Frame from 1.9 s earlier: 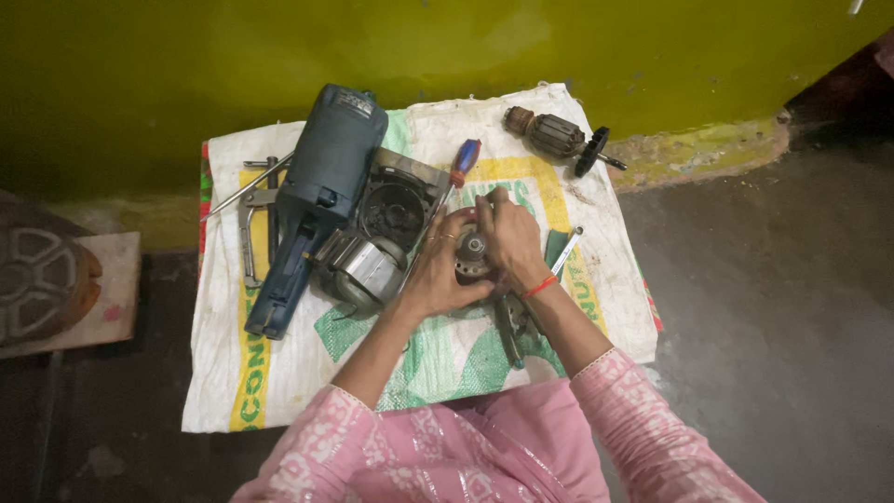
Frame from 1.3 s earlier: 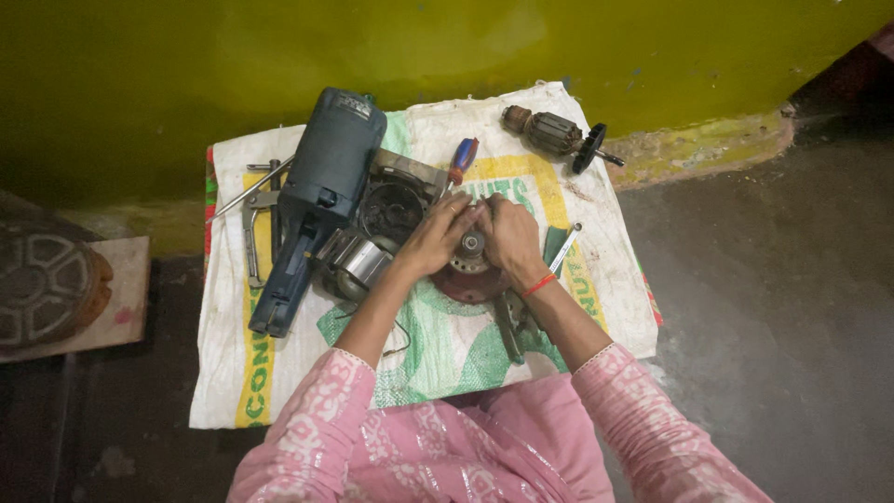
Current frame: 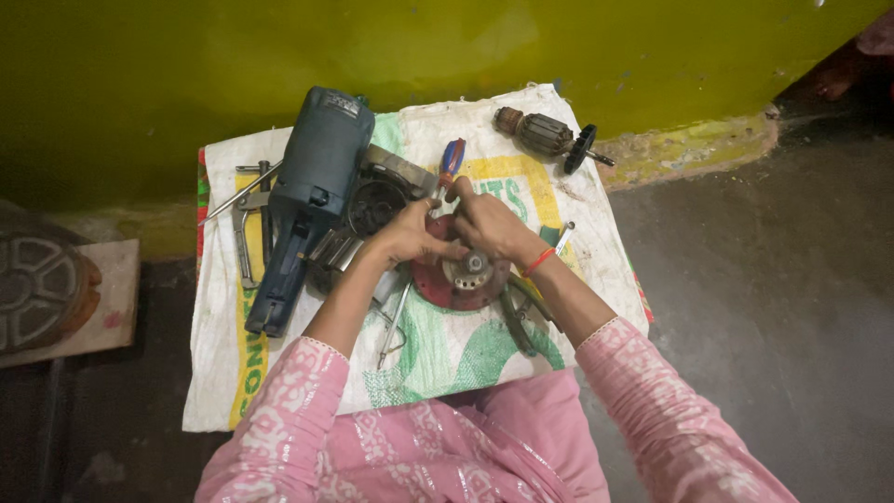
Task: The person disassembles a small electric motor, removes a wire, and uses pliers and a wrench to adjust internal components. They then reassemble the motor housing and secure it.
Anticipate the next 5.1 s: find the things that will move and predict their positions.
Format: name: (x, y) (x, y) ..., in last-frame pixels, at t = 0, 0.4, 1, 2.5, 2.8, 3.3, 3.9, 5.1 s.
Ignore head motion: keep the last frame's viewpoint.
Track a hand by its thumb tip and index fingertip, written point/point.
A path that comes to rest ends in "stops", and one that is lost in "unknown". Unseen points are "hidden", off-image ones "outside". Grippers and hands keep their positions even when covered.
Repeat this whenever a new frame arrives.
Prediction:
red motor housing with metal spindle: (462, 265) (462, 257) (450, 252) (447, 236) (450, 239) (444, 238) stops
silver ring wrench: (550, 261) (550, 261) (550, 261) (550, 261) (550, 261) (543, 270) (535, 275) (520, 257)
yellow-handled screwdriver: (528, 291) (528, 291) (528, 291) (528, 291) (528, 291) (528, 291) (517, 254) (491, 250)
left hand: (464, 255)/(441, 201) (471, 250)/(453, 221) (451, 255)/(451, 229) (497, 262)/(453, 211) (497, 260)/(454, 211) (486, 247)/(456, 206) stops
right hand: (462, 216)/(457, 191) (462, 214)/(451, 184) (450, 213)/(442, 186) (454, 194)/(449, 154) (459, 193)/(450, 160) (547, 218)/(568, 215) (529, 234)/(550, 246) (524, 215)/(529, 207)

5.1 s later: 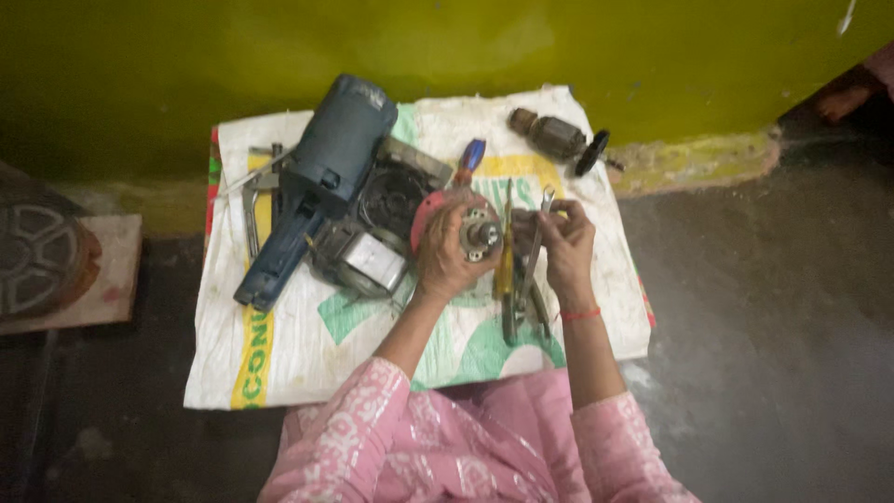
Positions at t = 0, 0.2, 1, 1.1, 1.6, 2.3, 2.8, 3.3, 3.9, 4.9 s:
silver ring wrench: (535, 253) (530, 258) (559, 237) (557, 239) (561, 243) (545, 240) (540, 232) (506, 308) (544, 253) (515, 302)
right hand: (540, 213)/(544, 206) (532, 229)/(534, 219) (585, 224)/(587, 222) (581, 227)/(584, 226) (567, 245)/(573, 241) (580, 221)/(585, 220) (557, 227)/(566, 225) (519, 328)/(510, 322) (526, 253)/(528, 257) (507, 291)/(502, 316)

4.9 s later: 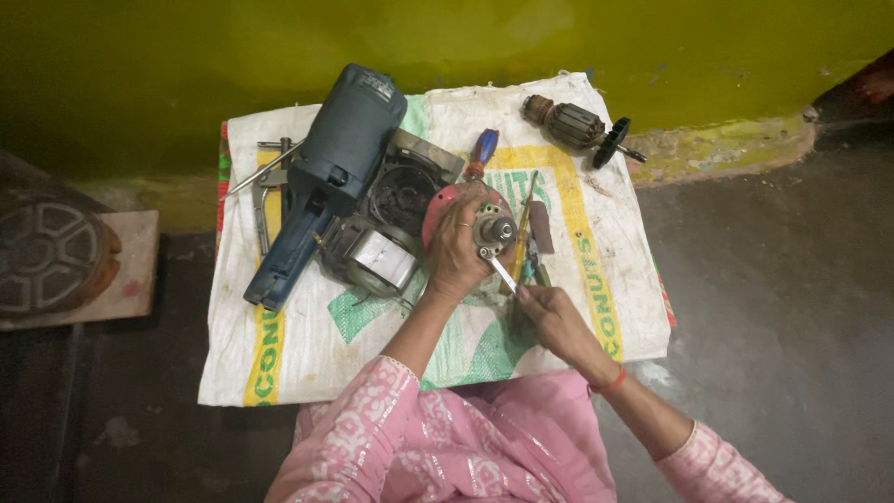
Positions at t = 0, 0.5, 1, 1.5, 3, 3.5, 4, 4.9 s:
silver ring wrench: (525, 302) (553, 258) (550, 231) (549, 226) (549, 221) (520, 287) (547, 272) (548, 236)
right hand: (517, 289)/(512, 315) (540, 257)/(536, 255) (531, 242)/(534, 236) (526, 235)/(534, 231) (524, 231)/(522, 226) (507, 265)/(503, 273) (526, 259)/(528, 267) (521, 235)/(523, 237)

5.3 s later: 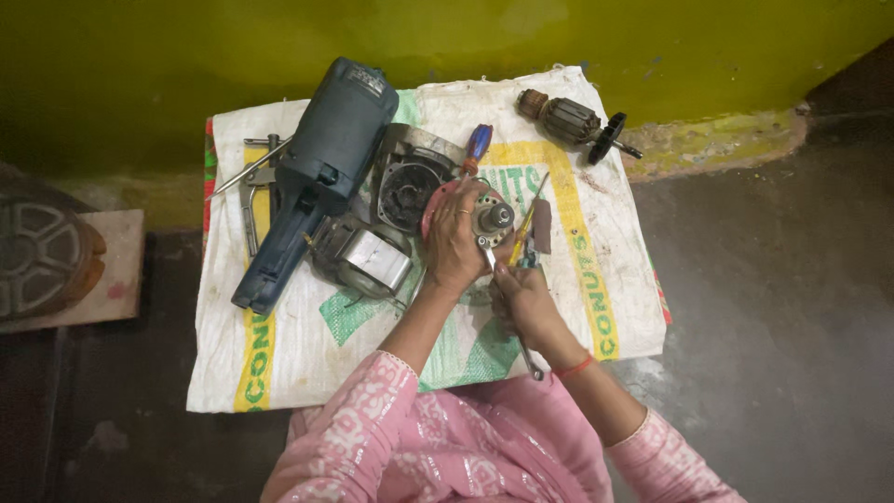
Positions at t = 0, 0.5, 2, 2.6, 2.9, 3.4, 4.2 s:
silver ring wrench: (511, 309) (545, 261) (537, 273) (550, 222) (546, 236) (512, 300) (565, 268)
left hand: (509, 231)/(483, 187) (522, 235)/(481, 183) (524, 249)/(477, 187) (509, 242)/(480, 187) (515, 235)/(479, 187) (506, 227)/(477, 184) (497, 229)/(480, 186)
right hand: (498, 266)/(495, 297) (522, 255)/(518, 249) (518, 258)/(515, 253) (507, 237)/(510, 229) (507, 240)/(512, 226) (493, 257)/(489, 272) (485, 244)/(521, 193)

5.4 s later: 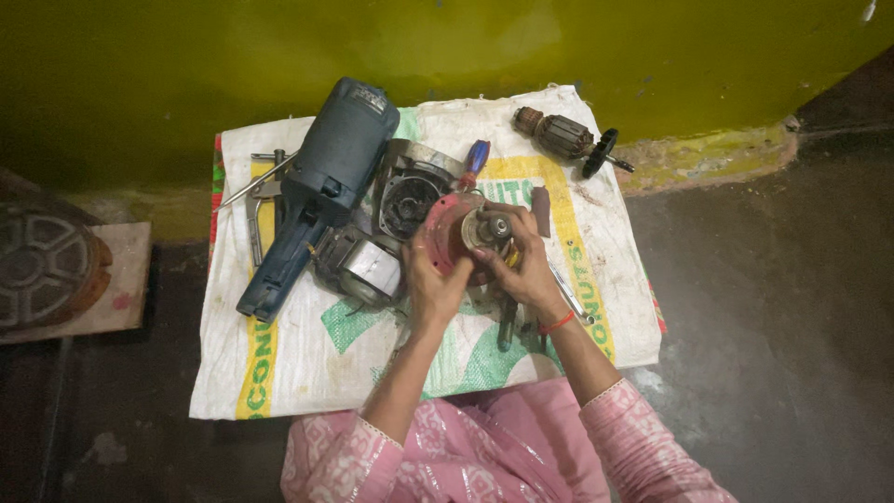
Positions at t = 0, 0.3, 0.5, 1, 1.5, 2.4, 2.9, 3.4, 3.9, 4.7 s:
left hand: (467, 260)/(425, 221) (468, 244)/(445, 224) (469, 241)/(447, 217) (483, 242)/(443, 223) (484, 245)/(442, 221) (482, 243)/(435, 220) stops
right hand: (476, 254)/(483, 217) (483, 256)/(489, 220) (493, 257)/(499, 219) (492, 258)/(497, 223) (490, 255)/(501, 221) (494, 263)/(527, 233) (487, 254)/(499, 259) (490, 253)/(500, 255) stops

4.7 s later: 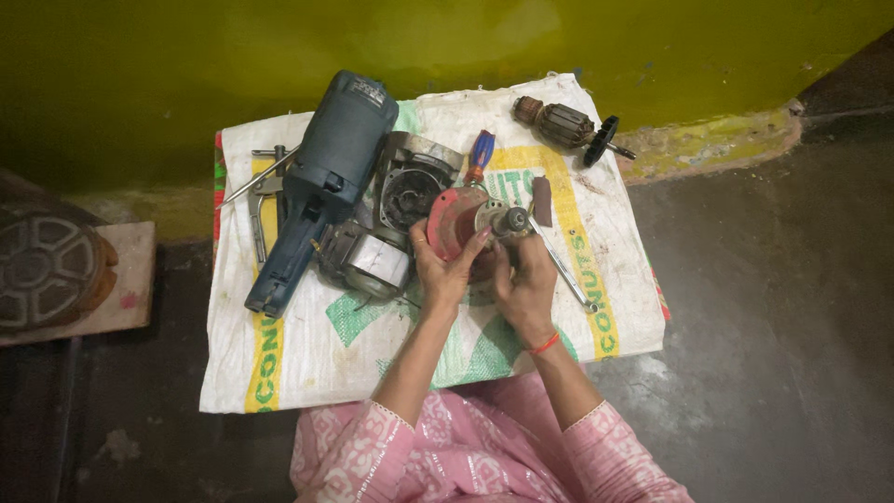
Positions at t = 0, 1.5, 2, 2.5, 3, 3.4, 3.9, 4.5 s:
silver ring wrench: (559, 265) (559, 265) (559, 265) (559, 265) (559, 265) (558, 266) (577, 278) (559, 239)
left hand: (484, 234)/(437, 215) (481, 231)/(440, 213) (483, 231)/(439, 213) (485, 230)/(440, 214) (483, 231)/(440, 213) (482, 229)/(449, 219) (500, 229)/(451, 211) (497, 230)/(463, 234)
right hand: (497, 245)/(506, 244) (495, 247)/(501, 237) (499, 245)/(504, 239) (499, 247)/(507, 237) (495, 243)/(506, 243) (544, 252)/(554, 250) (554, 264)/(550, 271) (534, 238)/(544, 242)

